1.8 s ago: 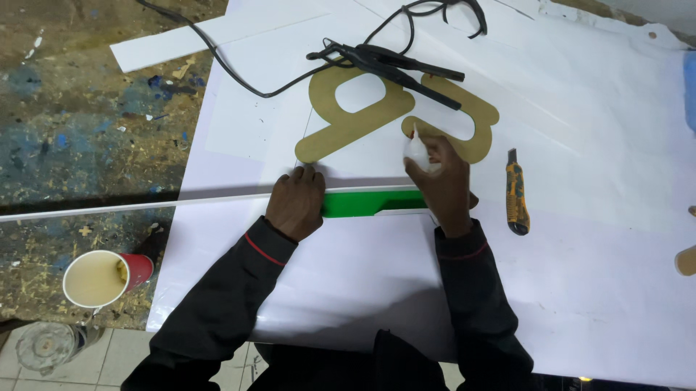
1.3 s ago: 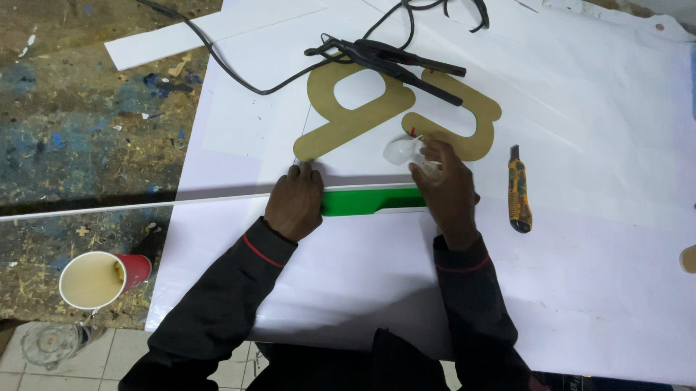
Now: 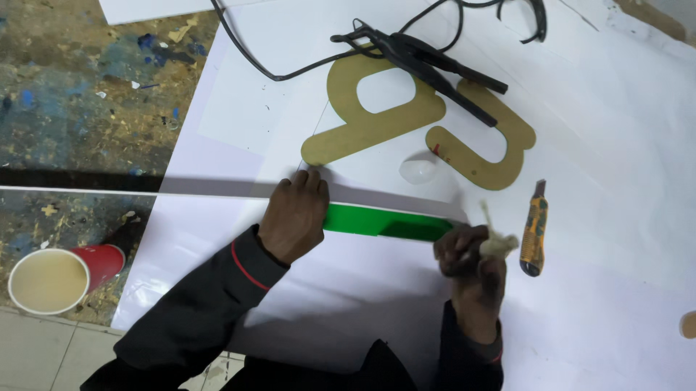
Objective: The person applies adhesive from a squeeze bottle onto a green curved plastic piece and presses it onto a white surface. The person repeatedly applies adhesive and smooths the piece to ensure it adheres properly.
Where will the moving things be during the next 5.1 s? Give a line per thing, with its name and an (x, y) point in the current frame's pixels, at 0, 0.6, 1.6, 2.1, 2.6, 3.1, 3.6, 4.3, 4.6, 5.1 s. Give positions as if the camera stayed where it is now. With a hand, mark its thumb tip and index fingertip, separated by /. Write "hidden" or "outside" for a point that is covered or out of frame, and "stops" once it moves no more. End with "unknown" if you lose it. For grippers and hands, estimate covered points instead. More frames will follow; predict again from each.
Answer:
green plastic letter with white edge strip: (386, 224) (371, 205) (387, 212) (390, 223) (378, 220) (354, 216) (385, 221) (385, 222) (385, 237) (376, 249)
brown spray bottle with white nozzle: (485, 256) (429, 268) (441, 274) (375, 291) (421, 243) (373, 212) (499, 217) (486, 230) (482, 235) (482, 235)
left hand: (310, 208)/(316, 202) (307, 196)/(310, 206) (307, 194)/(316, 204) (303, 206)/(315, 195) (306, 208)/(313, 193) (313, 202)/(318, 190) (312, 199)/(317, 190) (310, 198)/(315, 183) (322, 194)/(327, 180) (330, 179)/(330, 172)
right hand: (487, 264)/(461, 250) (443, 254)/(402, 265) (413, 257)/(411, 247) (370, 295)/(365, 291) (413, 227)/(413, 265) (355, 212)/(382, 242) (481, 197)/(484, 231) (424, 248)/(437, 208) (425, 282)/(444, 244) (409, 309)/(432, 280)

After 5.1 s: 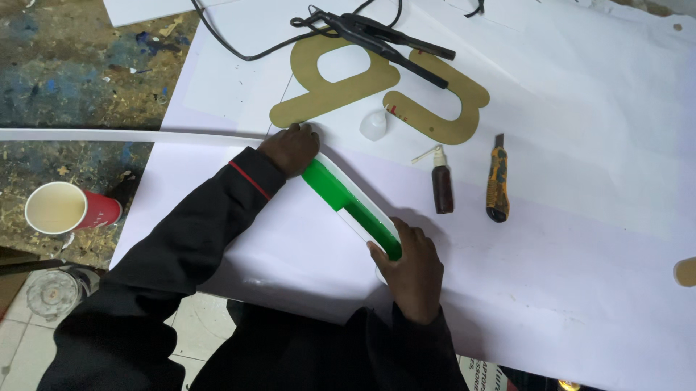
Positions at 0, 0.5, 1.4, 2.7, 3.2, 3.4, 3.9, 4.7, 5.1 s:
green plastic letter with white edge strip: (346, 203) (344, 211) (330, 183) (336, 183) (335, 178) (335, 180) (334, 181) (339, 183) (340, 185)
left hand: (305, 151)/(305, 145) (313, 147)/(317, 140) (297, 146)/(300, 155) (312, 155)/(319, 154) (317, 155)/(323, 154) (317, 153)/(322, 155) (320, 158)/(323, 155) (322, 170)/(325, 164) (323, 168)/(325, 164)
right hand: (370, 243)/(393, 220) (358, 221)/(371, 222) (341, 185)/(346, 188) (340, 188)/(343, 183) (337, 180)/(343, 170) (340, 181)/(344, 172) (339, 185)/(344, 179) (336, 186)/(345, 177) (334, 191)/(345, 181)

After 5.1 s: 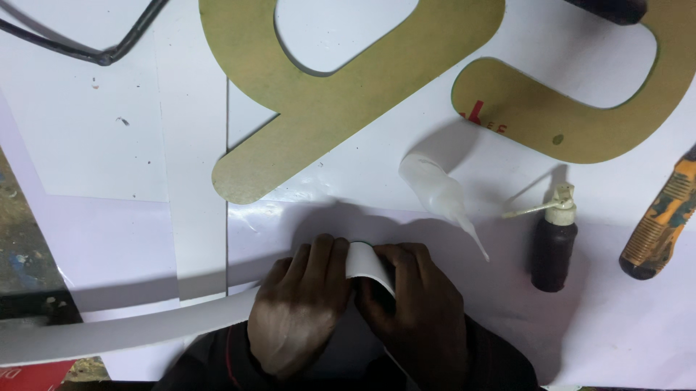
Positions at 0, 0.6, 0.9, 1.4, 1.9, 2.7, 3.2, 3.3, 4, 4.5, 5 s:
green plastic letter with white edge strip: (370, 282) (369, 284) (371, 284) (372, 310) (371, 310) (373, 290) stops
left hand: (338, 263)/(338, 244) (327, 260)/(337, 262) (340, 264)/(343, 255) (343, 251)/(340, 242) (347, 259)/(331, 255) (336, 266)/(334, 250) (335, 263)/(338, 243) (341, 266)/(343, 240) (341, 262)/(351, 240) (340, 264)/(348, 245) (338, 255)/(347, 244)

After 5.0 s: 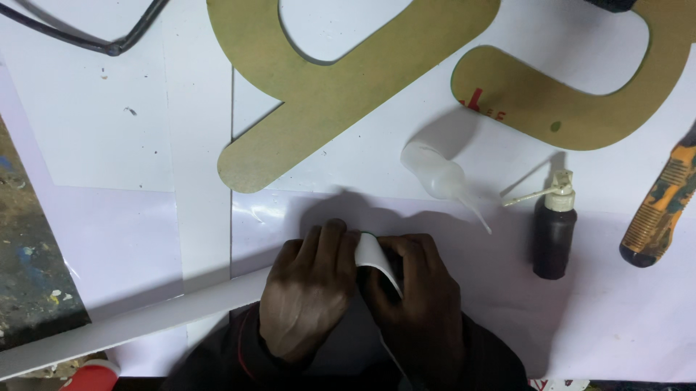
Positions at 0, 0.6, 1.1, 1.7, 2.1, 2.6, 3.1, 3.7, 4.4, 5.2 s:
green plastic letter with white edge strip: (378, 280) (379, 280) (377, 277) (401, 331) (417, 318) (384, 286) (374, 271) (373, 269) (409, 306) (406, 318)
translucent glue squeeze bottle: (436, 173) (436, 173) (436, 173) (436, 173) (480, 205) (412, 335) (391, 325) (389, 329) (472, 367) (467, 230)
left hand: (342, 244)/(351, 235) (342, 253)/(350, 236) (346, 250)/(356, 228) (333, 245)/(344, 243) (337, 235)/(349, 234) (335, 240)/(346, 231) (340, 239)/(351, 224) (337, 240)/(348, 228) (332, 241)/(346, 228) (336, 232)/(341, 217)
right hand: (368, 270)/(380, 241) (365, 269)/(379, 242) (366, 270)/(379, 246) (445, 237)/(489, 231) (454, 224)/(489, 181) (390, 342)/(420, 352) (374, 336)/(397, 346) (373, 337)/(393, 355) (447, 389)/(484, 382) (429, 389)/(459, 327)

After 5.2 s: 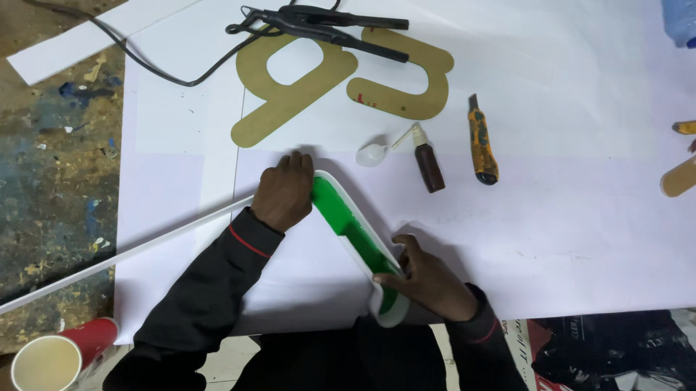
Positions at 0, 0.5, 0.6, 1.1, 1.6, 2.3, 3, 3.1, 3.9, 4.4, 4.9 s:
green plastic letter with white edge strip: (356, 237) (320, 234) (314, 231) (311, 236) (317, 219) (316, 217) (317, 218) (318, 218) (315, 220) (309, 240) (315, 249)
translucent glue squeeze bottle: (372, 154) (372, 154) (372, 154) (372, 154) (372, 154) (372, 154) (372, 154) (372, 154) (372, 154) (372, 154) (380, 178)
left hand: (301, 187)/(303, 175) (305, 154)/(313, 143) (310, 151)/(315, 146) (320, 164)/(313, 163) (313, 175)/(321, 165) (318, 176)/(321, 165) (315, 174)/(321, 166) (319, 176)/(323, 164) (317, 171)/(318, 168) (308, 171)/(314, 171) (311, 170)/(317, 164)
right hand: (378, 272)/(394, 239) (308, 277)/(337, 218) (297, 275)/(330, 216) (330, 192)/(335, 180) (332, 194)/(334, 190) (331, 210)/(337, 204) (327, 212)/(336, 204) (329, 211)/(336, 204) (327, 205)/(335, 196) (353, 199)/(369, 199) (369, 183)/(386, 172)

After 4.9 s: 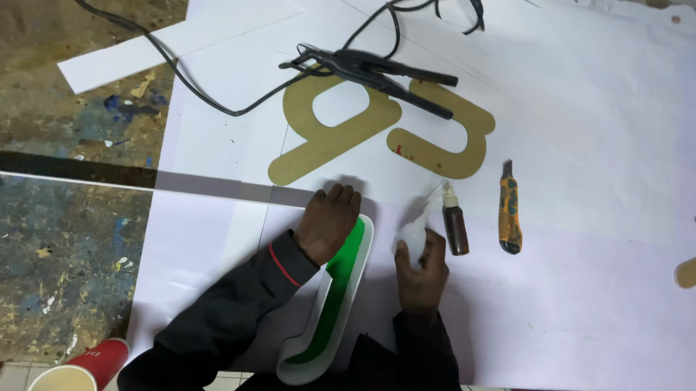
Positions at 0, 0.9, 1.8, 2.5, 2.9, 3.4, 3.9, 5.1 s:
green plastic letter with white edge strip: (336, 295) (333, 299) (337, 290) (339, 293) (331, 297) (332, 299) (332, 293) (350, 267)
translucent glue squeeze bottle: (413, 238) (360, 261) (438, 204) (415, 188) stops
brown spray bottle with white nozzle: (455, 225) (455, 225) (455, 225) (458, 221) (402, 255) (381, 255) (432, 261) (474, 226)
right hand: (402, 243)/(420, 233) (348, 253)/(365, 244) (427, 202)/(454, 203) (444, 219)/(466, 212) (389, 245)/(389, 234) (372, 245)/(381, 237) (427, 254)/(438, 243) (368, 243)/(368, 237)

